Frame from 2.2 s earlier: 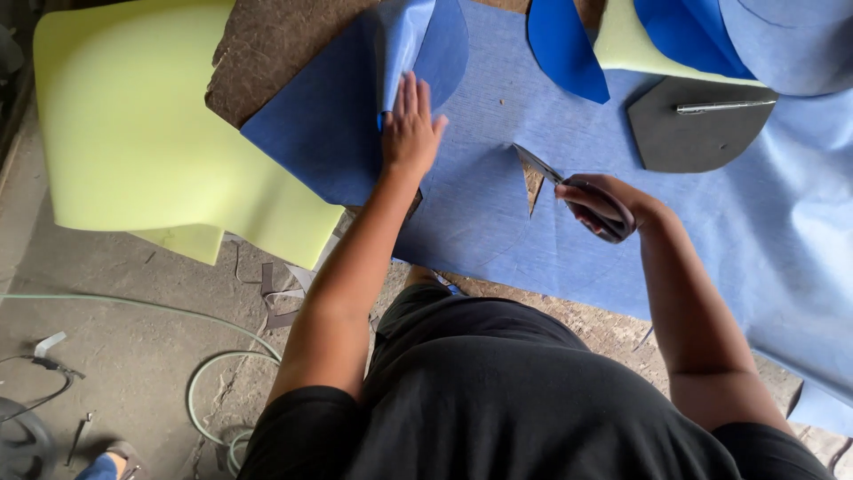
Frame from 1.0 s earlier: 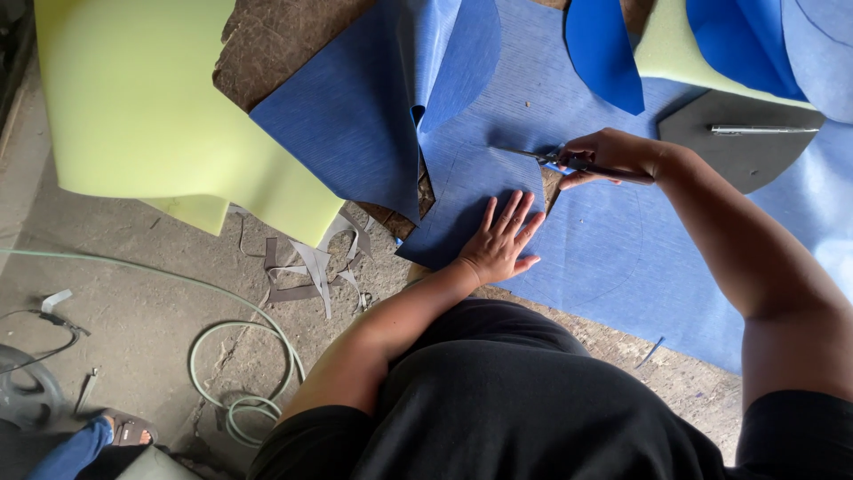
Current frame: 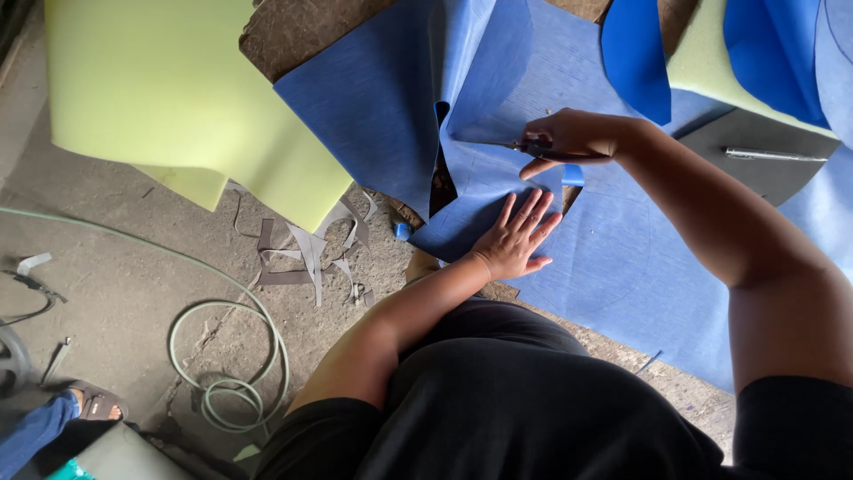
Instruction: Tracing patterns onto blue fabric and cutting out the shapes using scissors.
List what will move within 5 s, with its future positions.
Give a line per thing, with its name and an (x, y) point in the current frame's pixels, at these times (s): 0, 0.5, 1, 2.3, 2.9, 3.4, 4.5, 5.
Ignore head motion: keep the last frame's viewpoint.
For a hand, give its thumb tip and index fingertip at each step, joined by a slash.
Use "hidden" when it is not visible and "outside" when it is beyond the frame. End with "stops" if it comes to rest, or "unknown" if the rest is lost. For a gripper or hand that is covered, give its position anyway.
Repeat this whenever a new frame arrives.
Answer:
scissors: (525, 147) (528, 172) (694, 371) (608, 356) (610, 362) (620, 353) (618, 365) (656, 384)
rounded blue fabric cutout: hidden hidden (515, 260) (605, 255) (613, 270) (620, 303) (613, 249) (725, 246)
left hand: (550, 259)/(563, 215) (558, 238)/(564, 210) (522, 211)/(546, 196) (572, 299)/(565, 278) (571, 321)/(560, 317) (565, 343)/(555, 338) (570, 243)/(574, 220) (650, 257)/(652, 210)
right hand: (522, 179)/(518, 147) (527, 200)/(533, 170) (675, 369)/(684, 359) (606, 347)/(587, 351) (612, 351)/(591, 356) (627, 341)/(603, 338) (615, 356)/(601, 359) (629, 397)/(638, 358)

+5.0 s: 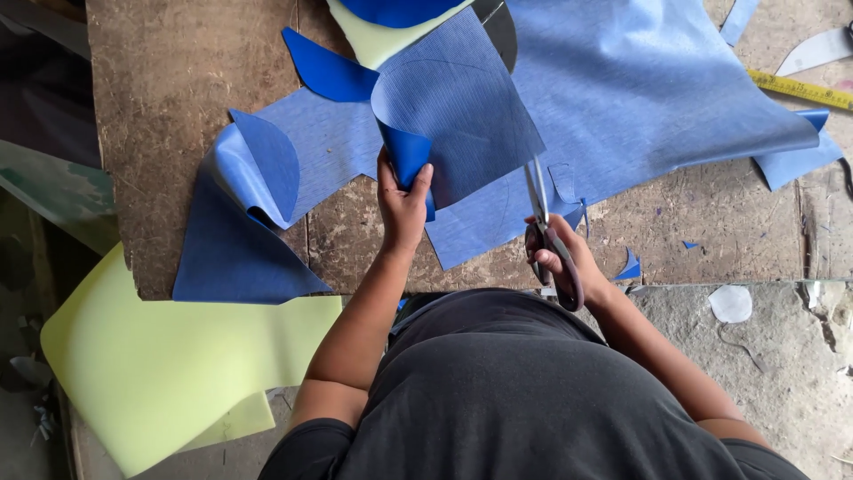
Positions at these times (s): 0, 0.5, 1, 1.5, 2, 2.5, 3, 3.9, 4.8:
scissors: (545, 227) (542, 221) (553, 216) (557, 216) (560, 227) (558, 227) (532, 231) (561, 214) (582, 208)
rounded blue fabric cutout: (456, 113) (474, 123) (489, 134) (486, 151) (481, 174) (486, 188) (463, 124) (519, 126) (516, 157)
left hand: (430, 165)/(398, 142) (446, 183)/(411, 155) (459, 189)/(430, 157) (448, 200)/(417, 152) (436, 221)/(415, 157) (437, 234)/(431, 168) (478, 183)/(460, 155) (494, 209)/(452, 134) (480, 224)/(476, 134)
right hand: (530, 255)/(526, 224) (527, 249)/(527, 213) (537, 236)/(535, 217) (545, 248)/(541, 210) (548, 270)/(545, 220) (545, 269)/(538, 223) (516, 261)/(521, 221) (557, 243)/(548, 217) (566, 236)/(566, 202)

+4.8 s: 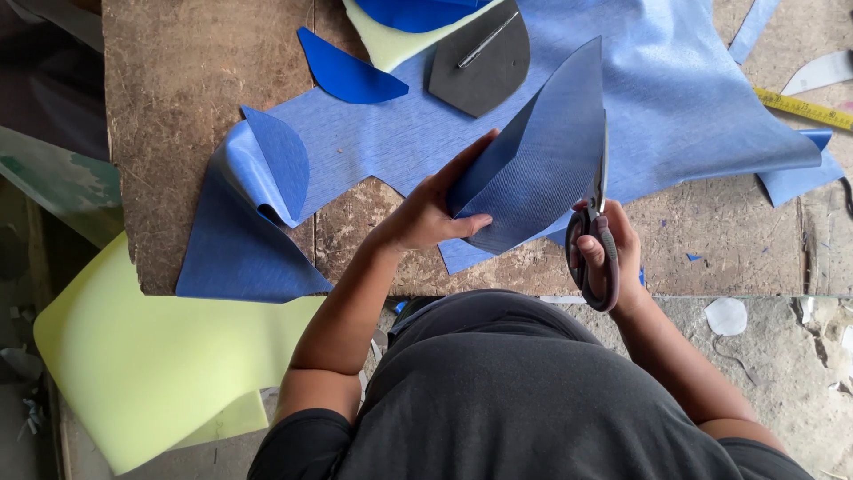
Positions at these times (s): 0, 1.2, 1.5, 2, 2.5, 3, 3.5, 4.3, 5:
scissors: (596, 213) (577, 284) (553, 267) (549, 257) (547, 242) (536, 217) (524, 193) (499, 171) (485, 126)
rounded blue fabric cutout: hidden hidden hidden hidden hidden (472, 214) (462, 212) (460, 212) (457, 205)
left hand: (495, 226)/(497, 135) (530, 275)/(536, 264) (518, 251)/(527, 229) (517, 235)/(521, 234) (515, 244)/(518, 243) (508, 251)/(510, 250) (505, 253)/(501, 253) stops
right hand: (580, 241)/(579, 207) (568, 287)/(570, 305) (550, 266)/(544, 281) (544, 249)/(534, 265) (538, 238)/(538, 254) (526, 214)/(530, 224) (510, 199)/(523, 205) (489, 183)/(498, 183) (491, 146)/(486, 140)

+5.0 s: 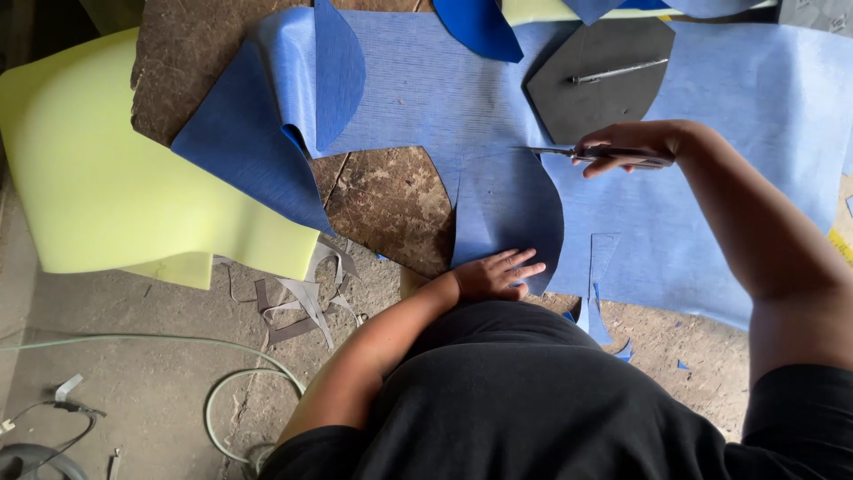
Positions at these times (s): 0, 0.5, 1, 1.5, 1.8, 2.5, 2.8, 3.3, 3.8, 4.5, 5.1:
scissors: (586, 152) (584, 147) (562, 148) (532, 155) (524, 164) (664, 321) (584, 311) (603, 297) (619, 297) (649, 301) (633, 309)
rounded blue fabric cutout: (509, 213) (511, 215) (511, 218) (510, 222) (512, 224) (564, 207) (574, 225) (602, 145) (622, 171) (623, 227) (593, 236)
left hand: (528, 290)/(523, 288) (530, 288)/(524, 287) (531, 289)/(524, 288) (530, 293)/(523, 291) (531, 297)/(527, 288) (524, 186)/(536, 157) (529, 223)/(555, 191) (543, 183)/(523, 148) (563, 219)/(530, 167) (564, 261)/(552, 192) (523, 255)/(536, 180)
right hand: (582, 178)/(577, 164) (580, 172)/(576, 160) (559, 176)/(550, 159) (529, 186)/(522, 165) (529, 203)/(523, 164) (636, 324)/(652, 307) (562, 312)/(571, 310) (595, 307)/(587, 278) (597, 311)/(604, 275) (623, 315)/(622, 288) (600, 334)/(622, 286)

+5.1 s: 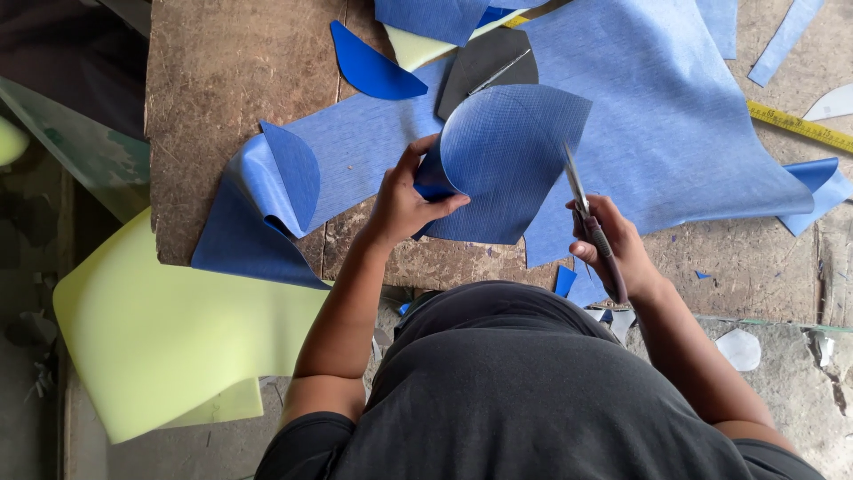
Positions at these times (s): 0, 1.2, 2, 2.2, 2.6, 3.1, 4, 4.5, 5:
scissors: (585, 216) (569, 216) (546, 222) (542, 222) (546, 223) (554, 226) (558, 211) (595, 186) (592, 126)
rounded blue fabric cutout: (507, 163) (468, 173) (480, 147) (474, 147) (482, 149) (496, 149) (495, 181) (467, 78) outside
left hand: (466, 204)/(442, 140) (448, 225)/(441, 151) (488, 192)/(423, 156) (487, 191)/(424, 158) (492, 197)/(428, 154) (484, 209)/(430, 140) (474, 230)/(447, 136) (474, 98)/(445, 58) (278, 122)/(249, 108)
right hand: (568, 247)/(571, 205) (553, 243)/(549, 210) (525, 253)/(528, 207) (522, 257)/(528, 205) (531, 254)/(529, 222) (539, 251)/(539, 225) (543, 233)/(544, 209) (574, 192)/(582, 185) (576, 142)/(592, 117)

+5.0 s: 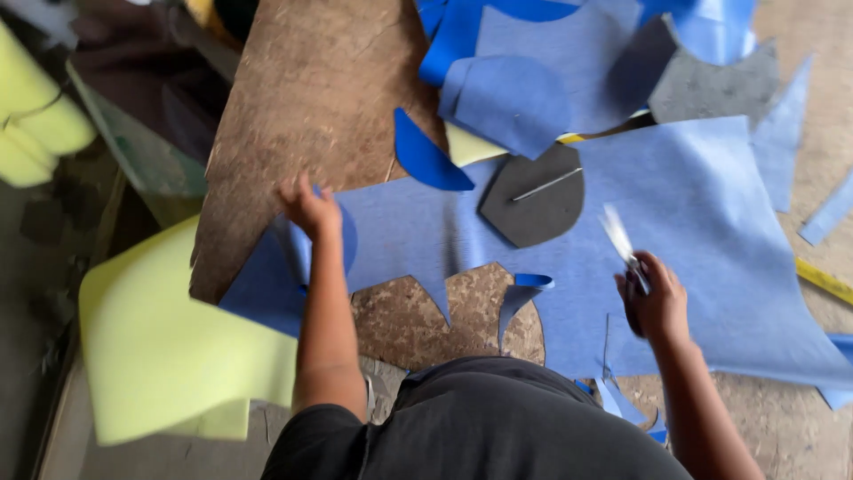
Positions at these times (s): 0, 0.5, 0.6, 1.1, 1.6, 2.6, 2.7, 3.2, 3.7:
scissors: (632, 263) (548, 194) (561, 188) (575, 191) (615, 239) (770, 377) (755, 347) hidden hidden
large blue fabric sheet: (613, 260) (573, 271) (571, 273) (566, 280) (543, 396) (579, 264) (562, 270) (381, 362) (416, 181)
dark gray pattern template: (533, 195) (533, 195) (516, 200) (519, 207) (530, 234) outside outside hidden hidden
left hand: (328, 186)/(304, 171) (256, 290)/(260, 320) (254, 301)/(275, 310) (222, 318)/(250, 314) (78, 320)/(61, 309) (340, 278)/(328, 273) (315, 295)/(309, 284) (22, 426)/(6, 419) (367, 381)/(343, 369)
right hand: (613, 274)/(632, 254) (556, 204)/(547, 181) (566, 202)/(565, 178) (554, 210)/(584, 183) (582, 262)/(593, 234) (739, 359)/(775, 376) (726, 334)/(763, 347) unknown

